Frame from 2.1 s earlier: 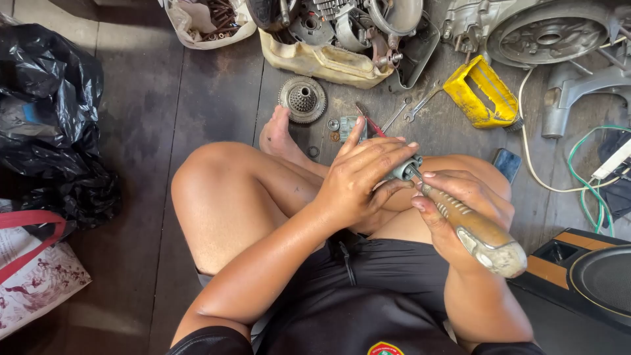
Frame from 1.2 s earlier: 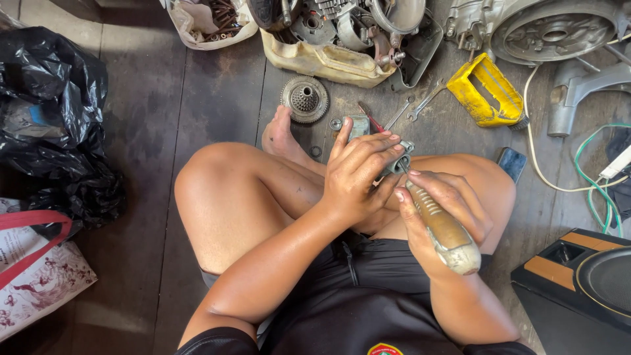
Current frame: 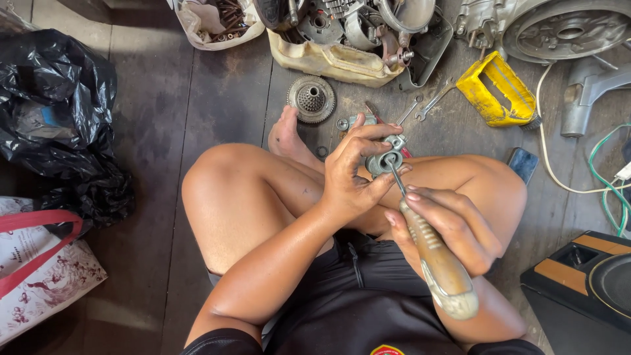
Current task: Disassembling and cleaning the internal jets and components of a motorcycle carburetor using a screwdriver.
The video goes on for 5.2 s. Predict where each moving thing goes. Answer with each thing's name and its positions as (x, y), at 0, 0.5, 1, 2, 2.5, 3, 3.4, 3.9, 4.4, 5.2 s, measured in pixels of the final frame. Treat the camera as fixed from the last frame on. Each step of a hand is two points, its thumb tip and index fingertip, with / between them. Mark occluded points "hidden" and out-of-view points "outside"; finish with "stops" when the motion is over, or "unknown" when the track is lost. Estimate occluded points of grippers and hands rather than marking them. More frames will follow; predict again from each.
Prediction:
screwdriver with tan and cream handle: (432, 248) (446, 217) (462, 188) (486, 158) (463, 161) (458, 174) (448, 177) (512, 223) (491, 262) (526, 310)
grey metal carburetor part with round bore: (386, 159) (392, 157) (389, 152) (406, 179) (437, 218) (385, 156) (403, 174) (401, 161) (418, 173) (447, 194)
left hand: (404, 174)/(385, 154) (403, 163)/(398, 150) (396, 170)/(392, 147) (415, 198)/(421, 175) (432, 221)/(435, 222) (405, 168)/(395, 142) (415, 193)/(418, 163) (414, 175)/(416, 151) (351, 150)/(373, 131) (440, 208)/(464, 186)
right hand: (389, 204)/(411, 194) (405, 192)/(407, 179) (408, 181)/(423, 158) (458, 145)/(476, 134) (437, 149)/(448, 139) (427, 158)/(441, 150) (418, 162)/(430, 153) (481, 204)/(482, 189) (452, 242)/(479, 231) (487, 285)/(509, 272)

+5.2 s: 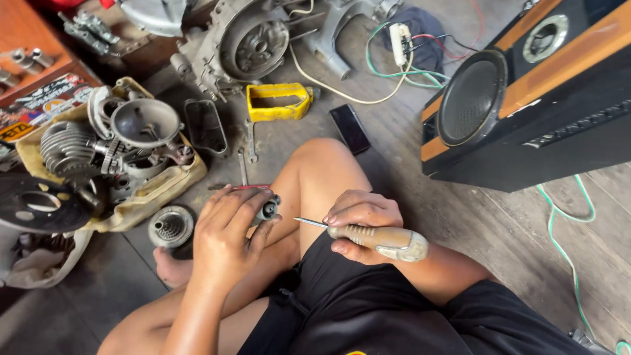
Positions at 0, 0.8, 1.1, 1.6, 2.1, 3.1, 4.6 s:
screwdriver with tan and cream handle: (367, 237) (348, 285) (312, 280) (285, 275) (285, 242) (295, 263) (318, 269)
grey metal carburetor part with round bore: (266, 208) (254, 224) (246, 225) (230, 221) (227, 220) (237, 216) (249, 219)
left hand: (276, 219)/(267, 195) (275, 237)/(254, 212) (261, 234)/(244, 216) (249, 223)/(224, 213) (241, 221)/(218, 210) (249, 224)/(239, 208) (270, 221)/(241, 209)
right hand: (329, 246)/(332, 223) (323, 297)/(329, 255) (281, 277)/(282, 247) (252, 267)/(246, 240) (247, 245)/(250, 221) (266, 254)/(263, 236) (291, 260)/(295, 239)

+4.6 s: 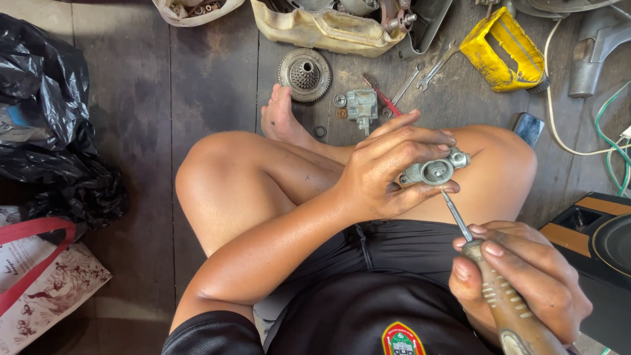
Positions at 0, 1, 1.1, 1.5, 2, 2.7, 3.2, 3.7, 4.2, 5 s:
screwdriver with tan and cream handle: (503, 300) (509, 265) (514, 256) (508, 248) (481, 247) (455, 241) (539, 309) (538, 278) (491, 263) (516, 297)
grey metal carburetor part with round bore: (434, 171) (439, 172) (437, 170) (428, 166) (430, 151) (445, 145) (421, 145) (423, 148) (426, 149) (411, 149)
left hand: (450, 191)/(442, 156) (444, 187)/(440, 168) (445, 187)/(439, 165) (440, 185)/(431, 162) (438, 161)/(433, 147) (438, 152)/(437, 148) (452, 168)/(420, 136) (453, 163)/(430, 137) (452, 160)/(433, 139) (436, 149)/(437, 122)
right hand: (458, 255)/(497, 248) (450, 223)/(483, 213) (463, 226)/(488, 211) (459, 224)/(486, 207) (429, 207)/(461, 195) (422, 187)/(440, 186) (503, 308)/(531, 274) (488, 255)/(521, 228) (433, 216)/(469, 205) (471, 251)/(509, 249)

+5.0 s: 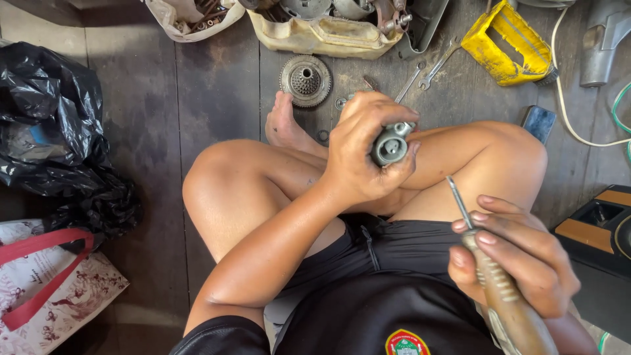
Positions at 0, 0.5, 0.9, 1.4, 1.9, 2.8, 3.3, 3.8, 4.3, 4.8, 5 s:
screwdriver with tan and cream handle: (499, 286) (454, 258) (451, 229) (474, 244) (462, 237) (552, 253) (505, 271) (481, 260) (461, 245) (499, 243) (569, 295)
grey metal carburetor part with round bore: (391, 146) (394, 149) (398, 151) (408, 154) (408, 153) (400, 145) (409, 166) (413, 165) (417, 168) (411, 165) (404, 160)
left hand: (416, 145)/(413, 118) (417, 142)/(419, 118) (412, 137)/(417, 119) (412, 140)/(425, 116) (407, 142)/(426, 115) (413, 141)/(424, 116) (430, 178)/(442, 151) (429, 176)/(446, 149) (415, 181)/(444, 149) (432, 169)/(441, 146) (428, 167)/(436, 144)
right hand: (455, 244)/(489, 239) (407, 213)/(430, 203) (403, 190)/(419, 179) (423, 199)/(445, 194) (420, 195)/(435, 189) (508, 216)/(546, 200) (450, 242)/(484, 227) (424, 225)/(447, 208) (417, 206)/(433, 199) (442, 219)/(462, 197) (561, 319)/(573, 265)

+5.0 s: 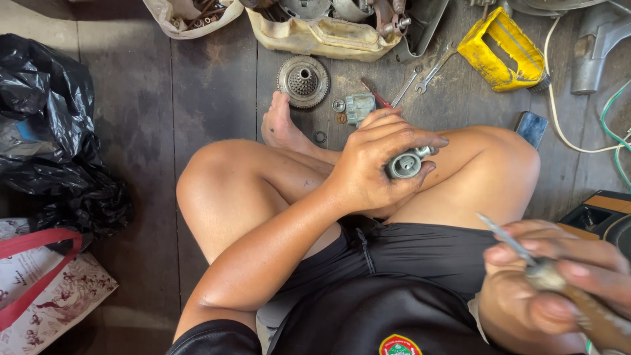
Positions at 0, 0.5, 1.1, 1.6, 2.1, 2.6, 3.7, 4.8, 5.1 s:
screwdriver with tan and cream handle: (572, 299) (593, 263) (555, 277) (497, 260) (479, 255) (478, 222) (462, 206) (453, 182) (496, 198)
grey metal carburetor part with round bore: (406, 163) (405, 165) (404, 168) (404, 161) (412, 163) (408, 170) (396, 145) (384, 132) (365, 125)
left hand: (429, 170)/(439, 147) (461, 300)/(496, 300) (431, 176)/(434, 137) (425, 172)/(434, 139) (425, 173)/(439, 139) (408, 188)/(429, 152) (400, 126)/(407, 109) (378, 126)/(391, 100) (398, 125)/(368, 115)
right hand: (564, 323)/(575, 269) (621, 323)/(628, 258) (547, 311)/(555, 248) (453, 250)/(480, 221) (427, 214)/(453, 200) (417, 209)/(432, 186) (413, 177)/(419, 167) (408, 168)/(425, 155) (455, 171)/(477, 157)

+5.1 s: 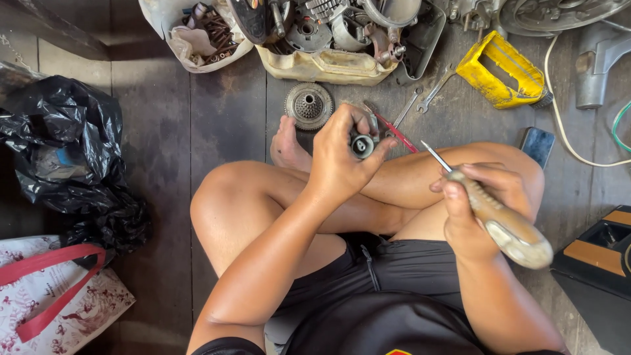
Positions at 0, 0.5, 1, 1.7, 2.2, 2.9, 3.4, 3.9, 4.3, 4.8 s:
screwdriver with tan and cream handle: (487, 209) (484, 233) (422, 197) (502, 223) (489, 259) (554, 259) (463, 237) (522, 223) (500, 185) (466, 228)
grey metal carburetor part with round bore: (362, 144) (386, 169) (381, 153) (406, 180) (402, 176) (395, 170) (400, 170) (395, 160) (378, 147) (388, 156)
left hand: (393, 143)/(363, 135) (393, 178)/(396, 160) (391, 131)/(394, 144) (430, 211)/(426, 169) (424, 197)/(419, 161) (422, 182)/(405, 156) (418, 177)/(409, 146) (412, 168)/(401, 136) (400, 161)/(395, 138) (405, 171)/(406, 135)
right hand: (447, 184)/(467, 171) (437, 211)/(460, 193) (391, 172)/(401, 158) (459, 195)/(461, 186) (436, 242)/(470, 210) (537, 257)/(566, 224) (421, 208)/(439, 192) (498, 208)/(531, 179) (480, 178)/(473, 152) (424, 203)/(437, 185)

